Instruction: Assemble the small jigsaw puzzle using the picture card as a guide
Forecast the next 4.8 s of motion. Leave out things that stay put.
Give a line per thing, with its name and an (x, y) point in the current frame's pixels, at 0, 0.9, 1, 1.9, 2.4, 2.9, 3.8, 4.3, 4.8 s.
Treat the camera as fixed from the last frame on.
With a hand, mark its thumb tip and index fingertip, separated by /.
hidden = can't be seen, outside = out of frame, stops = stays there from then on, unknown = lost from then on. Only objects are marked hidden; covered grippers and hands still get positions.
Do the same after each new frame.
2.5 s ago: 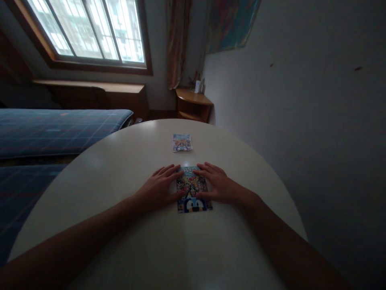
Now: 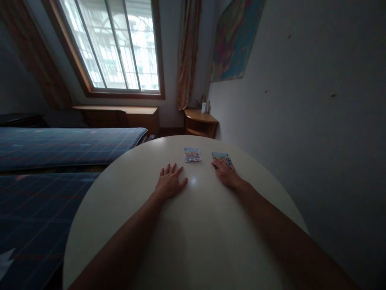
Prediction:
small colorful jigsaw puzzle: (222, 160) (224, 157) (224, 157) (224, 157) (224, 157) (219, 164) (195, 194) (194, 196) (189, 204)
left hand: (186, 179)/(182, 168) (190, 184)/(188, 171) (192, 186)/(189, 172) (194, 188)/(190, 170) (193, 186)/(190, 170) (191, 182)/(189, 169) (192, 209)/(195, 181) (194, 210)/(196, 182) (186, 193)/(188, 189)
right hand: (217, 169)/(211, 163) (203, 184)/(209, 169) (203, 186)/(209, 170) (203, 185)/(209, 170) (204, 179)/(212, 164) (212, 185)/(215, 172) (200, 213)/(196, 184) (197, 214)/(197, 183) (199, 221)/(193, 185)

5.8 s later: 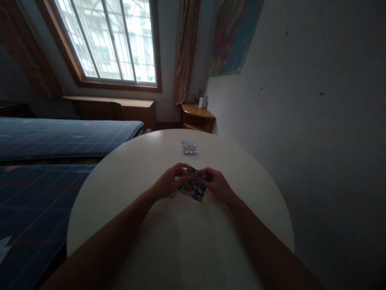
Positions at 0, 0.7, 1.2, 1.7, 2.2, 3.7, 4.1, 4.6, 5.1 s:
left hand: (190, 178)/(189, 169) (190, 172)/(188, 170) (191, 176)/(189, 161) (192, 174)/(191, 165) (189, 169)/(190, 168) (189, 175)/(190, 175) (191, 177)/(192, 180) (192, 178)/(192, 177) (186, 175)/(189, 174)
right hand: (195, 181)/(196, 176) (198, 179)/(198, 175) (198, 172)/(197, 170) (200, 173)/(199, 171) (200, 175)/(198, 173) (196, 174)/(193, 174) (199, 177)/(195, 174) (194, 177)/(194, 173) (198, 176)/(197, 174)

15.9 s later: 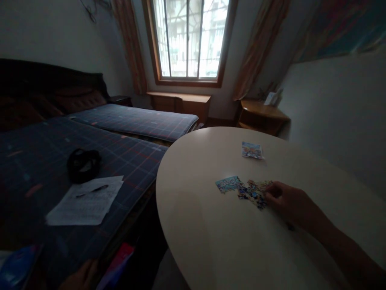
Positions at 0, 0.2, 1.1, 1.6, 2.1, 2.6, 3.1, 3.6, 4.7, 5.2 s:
small colorful jigsaw puzzle: (252, 191) (252, 191) (260, 198) (246, 190) (250, 192) (252, 194) (253, 193) (252, 190) (253, 199) (251, 198)
right hand: (265, 194)/(267, 196) (263, 194)/(265, 195) (274, 182)/(268, 179) (253, 197)/(249, 182) (273, 191)/(264, 188) (278, 193)/(273, 184) (275, 200)/(274, 192) (262, 185)/(256, 182) (269, 187)/(262, 181) (256, 192)/(255, 187)

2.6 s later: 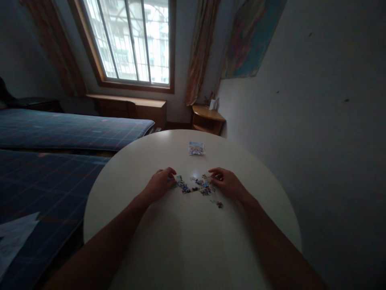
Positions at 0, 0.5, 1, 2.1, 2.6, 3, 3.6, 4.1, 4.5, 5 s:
left hand: (175, 181)/(176, 176) (176, 171)/(174, 170) (191, 178)/(189, 172) (186, 187)/(189, 183) (190, 181)/(190, 180) (189, 180)/(189, 181) (189, 181)/(190, 180) (189, 181)/(190, 182) (183, 179)/(184, 176) (190, 187)/(191, 188)
right hand: (211, 180)/(208, 173) (210, 186)/(210, 180) (194, 177)/(192, 176) (203, 177)/(199, 173) (192, 184)/(193, 180) (194, 181)/(193, 180) (193, 183)/(192, 179) (193, 183)/(192, 180) (197, 188)/(197, 183) (197, 185)/(195, 187)

